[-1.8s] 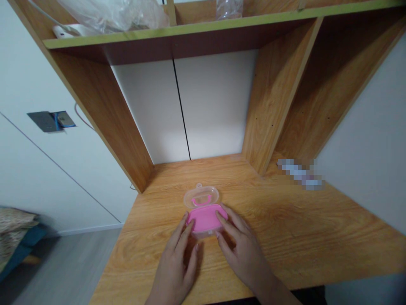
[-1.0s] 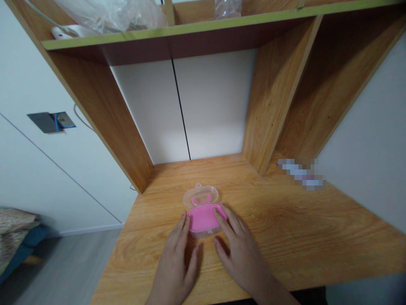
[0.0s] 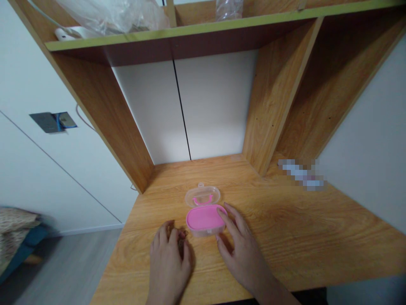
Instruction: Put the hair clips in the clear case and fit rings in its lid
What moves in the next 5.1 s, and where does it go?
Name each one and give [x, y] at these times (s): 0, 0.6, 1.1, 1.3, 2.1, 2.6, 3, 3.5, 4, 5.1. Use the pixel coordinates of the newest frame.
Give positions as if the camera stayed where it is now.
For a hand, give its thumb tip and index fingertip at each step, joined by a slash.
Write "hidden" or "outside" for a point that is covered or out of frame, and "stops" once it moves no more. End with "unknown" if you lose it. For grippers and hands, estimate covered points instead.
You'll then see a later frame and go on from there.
pink ring: hidden hidden [182, 238] [182, 235] [183, 236] [184, 236] [185, 237] [184, 236] [194, 250] [213, 245]
left hand: [182, 240]/[183, 236] [180, 242]/[180, 235] [181, 238]/[182, 236] [181, 237]/[184, 235] [184, 236]/[183, 235] [183, 237]/[184, 235] [186, 238]/[186, 236] [186, 237]/[185, 236] [192, 252]/[194, 247] [205, 254]/[207, 250]
right hand: [224, 234]/[219, 209] [225, 234]/[219, 210] [225, 234]/[219, 211] [225, 234]/[220, 211] [226, 234]/[221, 211] [226, 234]/[222, 211] [226, 234]/[222, 211] [226, 234]/[222, 211] [214, 251]/[208, 239] [218, 245]/[213, 245]

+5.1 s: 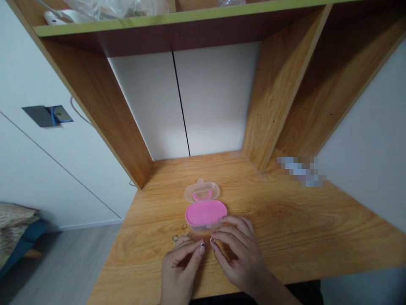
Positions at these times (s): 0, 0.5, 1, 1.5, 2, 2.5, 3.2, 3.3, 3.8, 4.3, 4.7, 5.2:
pink ring: [212, 240] [212, 236] [212, 239] [212, 239] [212, 240] [212, 234] [211, 243] [212, 244] [208, 251] [221, 260] [231, 267] [245, 277]
pink ring: hidden hidden hidden [183, 245] [189, 249] [204, 250] [201, 253] [202, 256] [201, 258] [206, 253] [216, 274] [215, 263]
pale green ring: [203, 245] [200, 245] [195, 238] [187, 236] stops
left hand: [204, 248]/[207, 244] [204, 248]/[202, 242] [197, 242]/[197, 233] [189, 258]/[186, 251] [187, 250]/[188, 259] [202, 255]/[207, 248] [204, 258]/[205, 249] [206, 260]/[204, 257] [208, 261]/[202, 262] [206, 256]/[212, 249] [220, 275]/[218, 277] [215, 266]/[223, 265]
right hand: [218, 240]/[213, 239] [217, 236]/[214, 236] [215, 238]/[216, 240] [216, 237]/[216, 241] [215, 238]/[216, 239] [216, 235]/[213, 233] [213, 241]/[215, 243] [213, 242]/[217, 246] [212, 247]/[215, 251] [226, 239]/[219, 243] [238, 233]/[228, 233] [234, 243]/[236, 250]

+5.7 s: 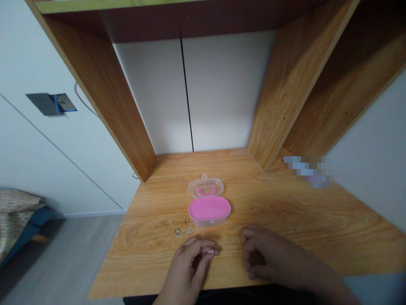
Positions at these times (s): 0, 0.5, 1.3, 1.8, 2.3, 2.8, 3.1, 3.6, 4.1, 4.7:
pink ring: [249, 274] [229, 246] [219, 247] [212, 246] [211, 253] [209, 250] [210, 254] [209, 257] [213, 260] [227, 221]
pink ring: [211, 252] [211, 250] [211, 251] [210, 249] [209, 253] [206, 251] [208, 255] [207, 257] [212, 260] [227, 222]
left hand: [212, 254]/[219, 253] [211, 253]/[215, 253] [211, 253]/[213, 254] [212, 253]/[214, 247] [214, 257]/[218, 251] [209, 254]/[210, 251] [212, 261]/[214, 254] [210, 262]/[210, 249] [209, 260]/[207, 238] [204, 250]/[206, 243]
right hand: [254, 269]/[251, 271] [232, 245]/[229, 248] [223, 245]/[222, 248] [214, 245]/[211, 246] [212, 252]/[214, 253] [218, 253]/[209, 252] [215, 258]/[213, 260] [214, 263]/[212, 260] [214, 262]/[213, 259] [229, 223]/[229, 224]

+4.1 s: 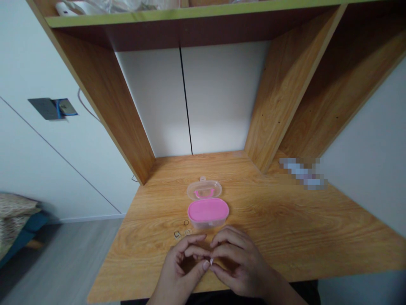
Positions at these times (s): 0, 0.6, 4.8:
pink ring: [212, 261] [225, 222] [218, 205]
pink ring: [211, 261] [225, 223] [218, 206]
left hand: [208, 261]/[205, 239] [202, 251]/[205, 244] [178, 236]/[178, 236]
right hand: [213, 263]/[212, 260] [227, 224]/[227, 225] unknown

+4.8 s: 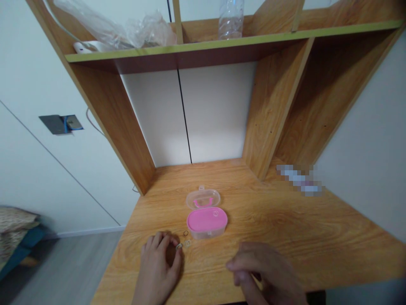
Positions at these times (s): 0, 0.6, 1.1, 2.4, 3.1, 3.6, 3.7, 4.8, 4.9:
pale green ring: [188, 243] [188, 243] [188, 243] [188, 248] [190, 253] [203, 258] [204, 259] [203, 259] [200, 254]
pale green ring: [180, 246] [183, 245] [179, 242] hidden hidden hidden hidden [207, 260] [206, 256]
left hand: [177, 248]/[177, 247] [180, 248]/[181, 249] [177, 242]/[178, 241] [186, 252]/[191, 251] [187, 256]/[189, 259] [204, 258]/[196, 259] [203, 259]/[195, 261] [198, 256]/[192, 262] [196, 253]/[190, 260]

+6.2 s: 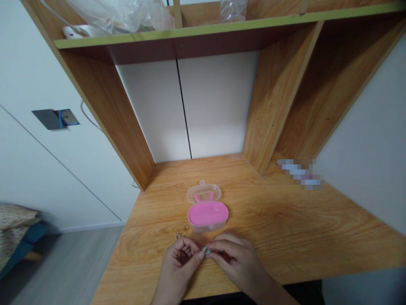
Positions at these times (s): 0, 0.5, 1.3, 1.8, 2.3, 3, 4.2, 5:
pale green ring: [206, 251] [207, 250] [206, 248] [207, 248] [207, 248] [206, 249] [209, 256] [208, 263]
pale green ring: [208, 252] [209, 251] [208, 248] [209, 248] [209, 248] [207, 248] [210, 255] [210, 262]
left hand: [204, 251]/[197, 257] [205, 251]/[202, 255] [205, 250]/[208, 254] [204, 250]/[208, 247] [205, 251]/[208, 250] [204, 251]/[207, 255] [207, 263]/[212, 255] [209, 264]/[210, 259]
right hand: [209, 252]/[206, 251] [211, 251]/[210, 254] [210, 251]/[205, 245] [209, 250]/[207, 247] [210, 252]/[206, 247] [211, 251]/[209, 253] [213, 259]/[214, 264] [217, 257]/[215, 263]

